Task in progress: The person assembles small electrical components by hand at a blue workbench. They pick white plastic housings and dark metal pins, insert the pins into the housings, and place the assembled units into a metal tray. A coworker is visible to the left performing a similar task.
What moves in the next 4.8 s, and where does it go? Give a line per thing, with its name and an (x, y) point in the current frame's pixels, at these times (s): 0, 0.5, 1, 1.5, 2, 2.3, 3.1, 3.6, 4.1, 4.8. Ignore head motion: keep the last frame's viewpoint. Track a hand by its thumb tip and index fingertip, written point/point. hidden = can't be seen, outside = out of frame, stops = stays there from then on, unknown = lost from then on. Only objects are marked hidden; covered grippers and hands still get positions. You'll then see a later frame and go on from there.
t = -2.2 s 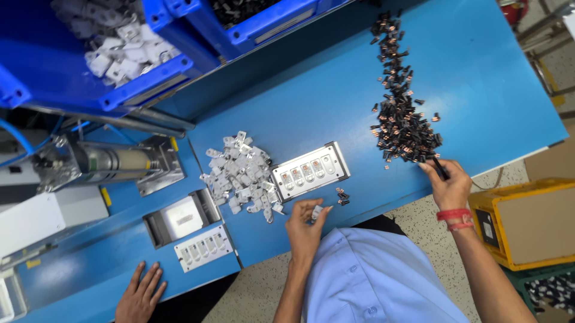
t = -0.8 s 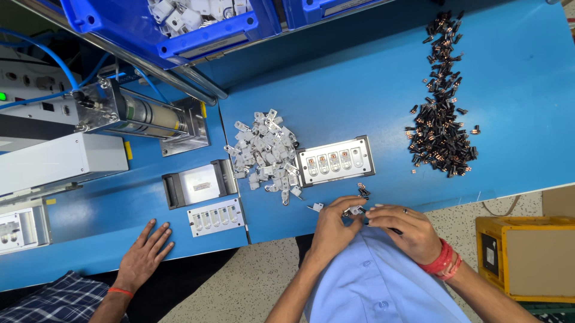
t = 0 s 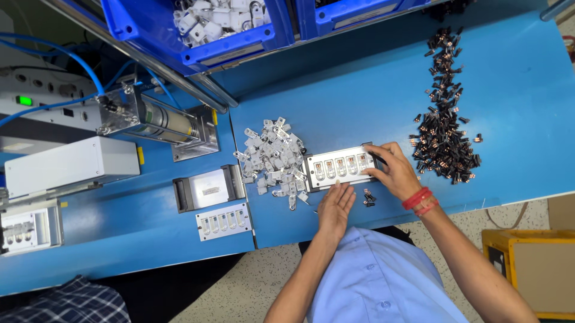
black tweezers: (378, 159) (423, 195) (421, 195) (413, 202) (411, 202) (417, 175) (400, 210) (375, 202) (387, 227) (386, 224)
five-slot metal tray: (341, 167) (237, 184) (200, 190) stops
five-slot metal tray: (224, 222) (224, 222) (224, 222) (276, 208) (349, 166) (347, 167) (341, 167) stops
white plastic housing: (363, 162) (258, 183) (217, 186) stops
white plastic housing: (323, 212) (323, 212) (323, 212) (323, 212) (323, 212) (323, 212) (331, 213) (354, 210) (355, 210) (316, 171)
left hand: (339, 179)/(340, 176) (224, 187)/(222, 179) (234, 208)/(211, 193) (292, 234)/(267, 191) (339, 189)/(347, 145) (338, 182)/(325, 153) (341, 213)/(328, 206) (361, 214)/(360, 195) (359, 214)/(364, 198) (321, 177)/(315, 163)
right hand: (361, 170)/(363, 144) (409, 191)/(414, 185) (398, 188)/(405, 182) (400, 201)/(403, 190) (399, 196)/(401, 190) (405, 166)/(408, 161) (384, 207)/(379, 204) (360, 205)/(363, 201) (389, 240)/(389, 232) (377, 227)/(377, 217)

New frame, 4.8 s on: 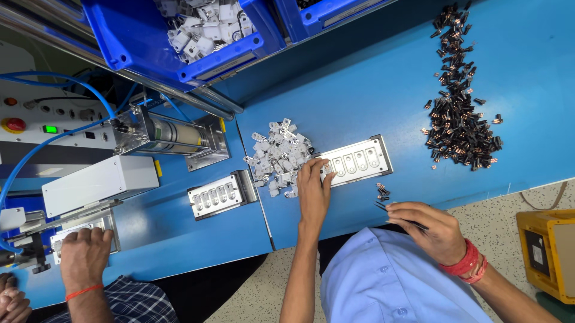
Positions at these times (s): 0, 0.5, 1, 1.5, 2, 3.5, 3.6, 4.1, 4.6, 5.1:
black tweezers: (402, 218) (463, 194) (436, 167) (422, 169) (395, 198) (403, 229) (402, 223) (432, 178) (401, 194) (436, 162)
white plastic housing: hidden hidden (325, 202) (322, 205) (370, 206) (377, 211) (373, 207) (338, 165) stops
left hand: (333, 174)/(325, 161) (311, 208)/(292, 199) (331, 207)/(322, 198) (327, 210)/(321, 199) (376, 212)/(373, 195) (376, 216)/(385, 201) (373, 214)/(381, 198) (342, 169)/(338, 156) stops
right hand: (393, 222)/(392, 211) (448, 189)/(445, 179) (421, 166)/(431, 154) (408, 171)/(420, 166) (386, 206)/(383, 204) (395, 226)/(390, 219) (393, 223)/(388, 216) (426, 177)/(423, 172) (393, 195)/(390, 189) (421, 165)/(431, 150)

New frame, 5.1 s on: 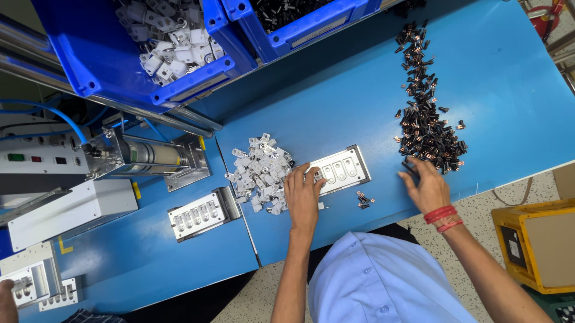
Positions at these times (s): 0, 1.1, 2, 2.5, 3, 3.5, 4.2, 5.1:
black tweezers: (410, 168) (407, 153) (387, 196) (360, 203) (366, 225) (378, 224) (413, 194) (385, 217)
white plastic housing: hidden (319, 204) (328, 210) (336, 218) (336, 217) (349, 212) (329, 173) (329, 173)
left hand: (326, 180)/(315, 168) (324, 210)/(311, 209) (337, 213)/(327, 203) (342, 220)/(341, 206) (342, 219)/(344, 205) (350, 218)/(355, 203) (319, 187)/(308, 175) (324, 216)/(318, 203)
right hand: (396, 172)/(405, 156) (387, 154)/(409, 143) (369, 206)/(365, 200) (346, 213)/(346, 208) (363, 233)/(358, 225) (368, 228)/(364, 221) (405, 197)/(401, 190) (367, 221)/(367, 211)

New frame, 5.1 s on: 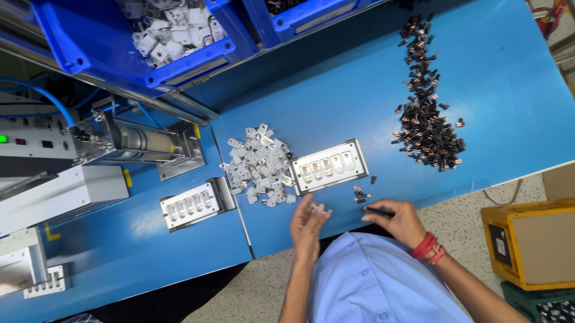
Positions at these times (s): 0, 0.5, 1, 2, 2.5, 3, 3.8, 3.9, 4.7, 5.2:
black tweezers: (380, 212) (369, 199) (378, 221) (413, 186) (396, 143) (389, 212) (362, 201) (362, 201) (362, 224) (375, 197)
white plastic housing: (318, 210) (344, 205) (345, 211) (338, 163) stops
white plastic housing: hidden hidden hidden hidden hidden (291, 198) (338, 206) (338, 209) (332, 215) (356, 201)
left hand: (319, 210)/(314, 197) (347, 205)/(352, 195) (352, 214)/(353, 198) (333, 183)/(319, 165) (340, 166)/(329, 153) (304, 203)/(286, 196) (332, 208)/(338, 196) (337, 213)/(344, 200) (339, 218)/(340, 203) (369, 229)/(353, 185)
right hand: (362, 216)/(363, 206) (348, 208)/(354, 202) (373, 230)/(369, 221) (402, 188)/(398, 181) (387, 138)/(393, 133) (379, 211)/(376, 203) (348, 215)/(350, 202) (345, 213)/(349, 204) (356, 233)/(353, 223) (363, 207)/(362, 188)

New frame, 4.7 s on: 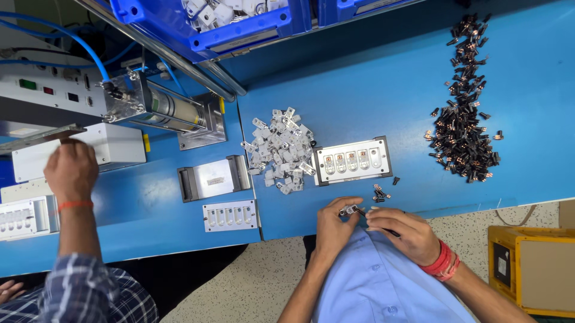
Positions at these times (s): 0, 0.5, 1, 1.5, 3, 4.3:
black tweezers: (380, 224) (396, 199) (388, 155) (388, 157) (424, 186) (438, 168)
five-slot metal tray: (352, 161) (352, 161) (352, 161) (351, 160) (206, 179) (206, 179)
five-slot metal tray: (230, 215) (230, 215) (230, 215) (230, 215) (246, 215) (353, 161)
white plastic housing: (329, 165) (329, 165) (329, 165) (329, 164) (188, 183) (188, 183)
white plastic housing: (341, 163) (341, 163) (341, 163) (340, 163) (197, 181) (197, 181)
white plastic housing: (352, 161) (352, 161) (352, 161) (352, 161) (206, 179) (206, 179)
white plastic housing: (364, 160) (364, 160) (364, 160) (364, 159) (215, 177) (215, 177)
white plastic housing: (349, 210) (378, 200) (376, 157) (375, 157) (223, 176) (223, 176)
left hand: (355, 214)/(359, 199) (387, 230)/(375, 183) (345, 187)/(347, 178) (351, 163)/(351, 156) (247, 227)/(234, 198) (326, 197)/(304, 183)
right hand: (372, 232)/(371, 221) (382, 207)/(384, 188) (370, 161)/(373, 136) (368, 159)/(373, 139) (413, 183)/(413, 173) (417, 156)/(436, 152)

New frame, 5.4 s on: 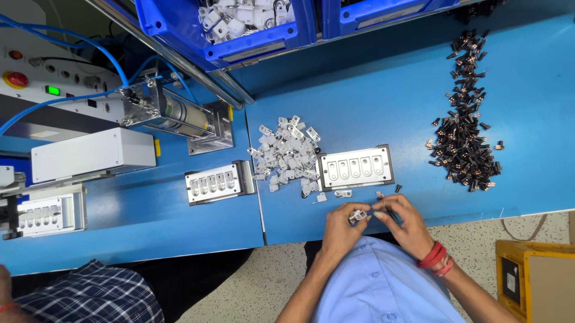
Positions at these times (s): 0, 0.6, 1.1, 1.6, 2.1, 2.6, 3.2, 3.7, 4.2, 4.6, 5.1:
black tweezers: (386, 213) (392, 226) (407, 212) (438, 169) (415, 212) (386, 218) (390, 229) (393, 218) (447, 194) (447, 149) (425, 190)
white plastic housing: (358, 216) (364, 214) (332, 169) stops
white plastic housing: (343, 193) (343, 193) (343, 193) (346, 197) (358, 207) (351, 214) (357, 214) (348, 185) (343, 169) stops
white plastic housing: (321, 197) (321, 197) (321, 197) (321, 197) (321, 197) (321, 197) (321, 197) (320, 198) (320, 199) (320, 199) (346, 210)
left hand: (368, 218)/(367, 207) (366, 221)/(374, 204) (337, 175)/(326, 156) (347, 203)/(345, 189) (362, 213)/(360, 201) (356, 220)/(357, 208) (365, 218)/(366, 205) (353, 191)/(345, 178) (324, 193)/(319, 183) (322, 202)/(314, 199) (349, 213)/(343, 209)
right hand: (377, 216)/(377, 210) (383, 231)/(378, 224) (402, 217)/(403, 210) (429, 164)/(436, 156) (399, 210)/(404, 202) (373, 223)/(371, 215) (387, 236)/(384, 229) (386, 226)/(384, 217) (434, 188)/(429, 180) (428, 148)/(447, 140) (404, 186)/(406, 183)

